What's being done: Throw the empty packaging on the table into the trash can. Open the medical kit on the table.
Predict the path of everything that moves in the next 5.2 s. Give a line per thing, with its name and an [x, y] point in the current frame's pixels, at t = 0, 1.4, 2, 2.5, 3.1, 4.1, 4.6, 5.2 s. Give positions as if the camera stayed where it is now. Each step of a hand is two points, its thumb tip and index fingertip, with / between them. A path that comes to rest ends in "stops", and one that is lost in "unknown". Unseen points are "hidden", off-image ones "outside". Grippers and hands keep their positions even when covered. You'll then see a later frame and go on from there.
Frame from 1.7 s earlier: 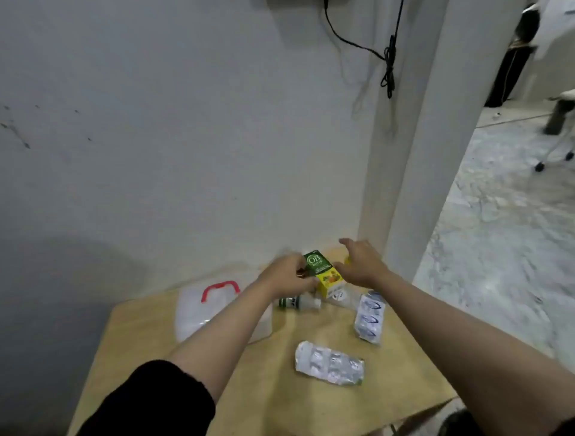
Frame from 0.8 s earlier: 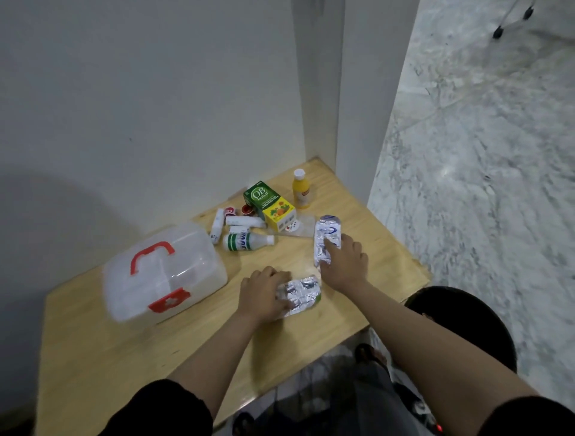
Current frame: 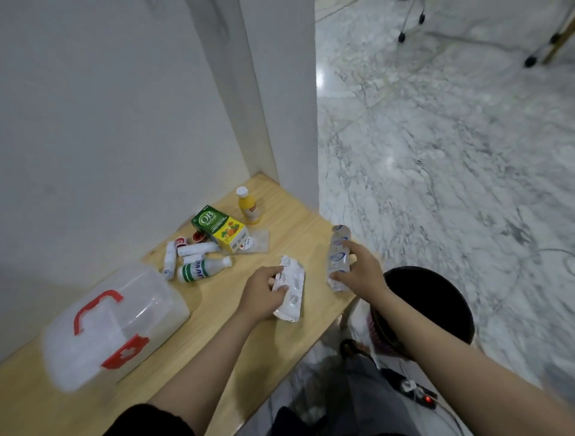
silver foil blister pack: [289, 289] [436, 294] [401, 336] hidden hidden hidden hidden hidden
foil blister pack with blue print: [339, 258] [445, 307] [412, 349] hidden hidden hidden hidden hidden
white medical kit with clear lid and red handle: [115, 329] [115, 329] [115, 329] [115, 329] [111, 328] [126, 343] stops
left hand: [286, 286]/[284, 267] [432, 286]/[423, 267] [304, 230]/[296, 204] [111, 325]/[97, 301] [124, 358]/[77, 341] [102, 344]/[44, 344] [115, 341]/[35, 362] [123, 344]/[28, 373]
right hand: [330, 273]/[341, 242] [456, 301]/[469, 292] [337, 223]/[348, 200] [148, 296]/[133, 279] [129, 325]/[117, 316] [148, 324]/[136, 316] [143, 334]/[116, 334] [130, 320]/[102, 314]

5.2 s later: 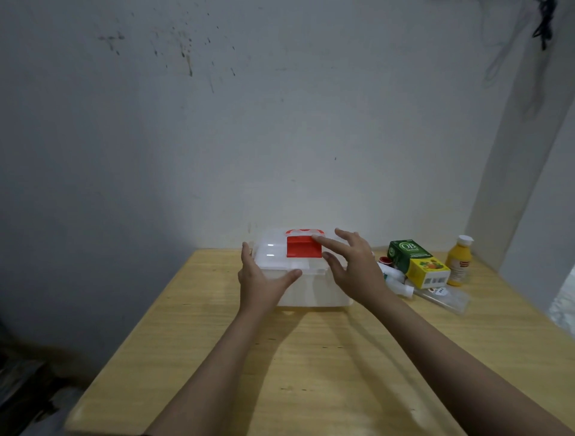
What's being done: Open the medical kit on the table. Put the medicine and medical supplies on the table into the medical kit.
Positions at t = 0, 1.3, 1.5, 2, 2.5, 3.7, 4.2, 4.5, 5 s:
white bottle with green label: [399, 288] [399, 288] [399, 288] [384, 281] [392, 261] [320, 262] stops
green and yellow medicine box: [419, 263] [419, 263] [419, 263] [419, 263] [419, 263] [419, 263] [417, 255] [369, 233] [329, 254]
left hand: [300, 270]/[244, 240] [291, 270]/[257, 251] stops
right hand: [324, 252]/[314, 232] [333, 203]/[351, 180] [364, 225]/[367, 212] [401, 298]/[400, 284] [415, 268]/[416, 261] [405, 262]/[411, 251] [427, 269]/[432, 259] [396, 235]/[394, 222] [338, 258]/[332, 246]

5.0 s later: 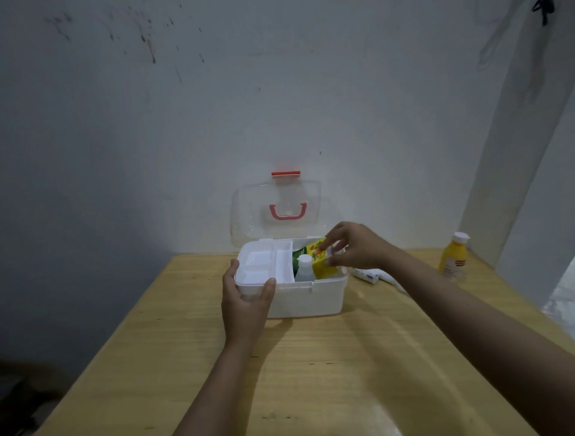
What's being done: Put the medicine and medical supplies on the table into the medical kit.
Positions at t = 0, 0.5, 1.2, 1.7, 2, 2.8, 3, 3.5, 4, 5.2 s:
green and yellow medicine box: [314, 258] [314, 269] [293, 269] [293, 269] [293, 269] hidden hidden hidden hidden hidden
clear plastic bottle with sticker: [430, 296] [430, 296] [430, 296] [440, 294] [446, 297] [324, 255] [304, 251] [296, 257] hidden hidden
pair of long white gauze rolls: [385, 276] [385, 276] [385, 276] [385, 276] [385, 276] [385, 276] [385, 276] [385, 276] [385, 276] [388, 264]
right hand: [325, 262]/[318, 249] [320, 278]/[317, 270] [374, 246]/[370, 239] [440, 308]/[440, 293] [446, 305]/[452, 294] [326, 258]/[328, 245] [313, 262]/[316, 249] [312, 269]/[312, 260] [313, 259]/[310, 254] [393, 281]/[391, 273]

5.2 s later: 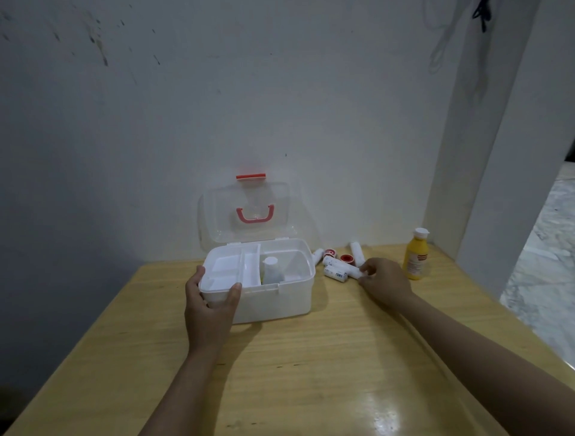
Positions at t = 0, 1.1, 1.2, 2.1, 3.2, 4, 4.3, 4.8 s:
pair of long white gauze rolls: [349, 263] [360, 250] [360, 250] [322, 228] [290, 258] stops
short white gauze roll: [335, 273] [335, 273] [335, 273] [335, 273] [335, 273] [335, 273] [337, 265] [253, 244]
right hand: [361, 278]/[360, 270] [350, 263]/[357, 259] [354, 266]/[360, 260] [347, 236]/[344, 230] [300, 245]/[294, 241] [339, 260]/[340, 258] [337, 267]/[343, 269] [264, 247]/[264, 239]

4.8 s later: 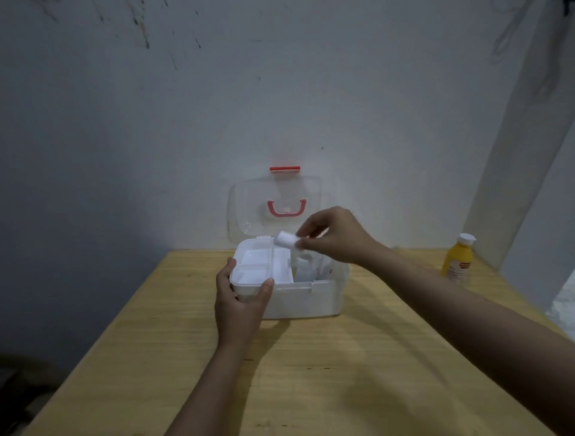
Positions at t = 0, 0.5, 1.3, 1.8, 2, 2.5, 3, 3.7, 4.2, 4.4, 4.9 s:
short white gauze roll: [288, 240] [246, 273] stops
long white gauze roll: hidden hidden [349, 251] [351, 250] [361, 240] [280, 239] [279, 263] stops
pair of red medical tape rolls: [368, 257] [368, 257] [368, 257] [368, 257] [368, 257] hidden hidden [366, 257] [360, 240] [334, 222] [253, 254]
left hand: [270, 282]/[235, 259] [264, 279]/[235, 257] [261, 276]/[235, 257] stops
right hand: [298, 243]/[297, 235] [256, 270]/[257, 264] [338, 267]/[330, 266] [353, 263]/[353, 264] [363, 252]/[367, 244] [281, 240]/[282, 233] [282, 243]/[289, 247] [357, 263]/[365, 248] [353, 244]/[357, 239] [326, 227]/[327, 216] [247, 254]/[252, 246]

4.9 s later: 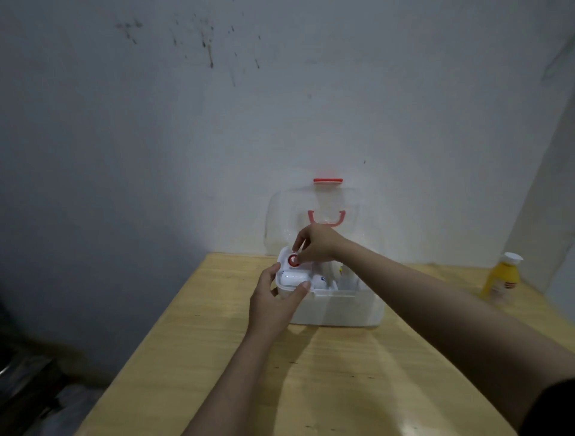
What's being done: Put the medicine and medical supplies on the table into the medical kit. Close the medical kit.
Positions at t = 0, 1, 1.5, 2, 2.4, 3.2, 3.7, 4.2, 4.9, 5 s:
yellow bottle with white cap: [502, 279] [502, 279] [502, 279] [497, 287] [422, 243] [373, 279] [373, 279] [373, 279] hidden hidden
left hand: [307, 282]/[284, 263] [304, 283]/[282, 262] [304, 282]/[281, 262] [303, 284]/[281, 262] [304, 283]/[283, 262] [303, 283]/[283, 262] [303, 283]/[281, 261] [309, 285]/[262, 248] [299, 272]/[291, 258] [299, 273]/[292, 258]
right hand: [290, 260]/[294, 252] [321, 242]/[321, 235] [499, 259]/[514, 247] [496, 266]/[503, 264] [445, 211]/[451, 217] [380, 242]/[382, 245] [375, 202]/[378, 198] [381, 261]/[389, 229] [355, 254]/[375, 257] [353, 261]/[376, 257]

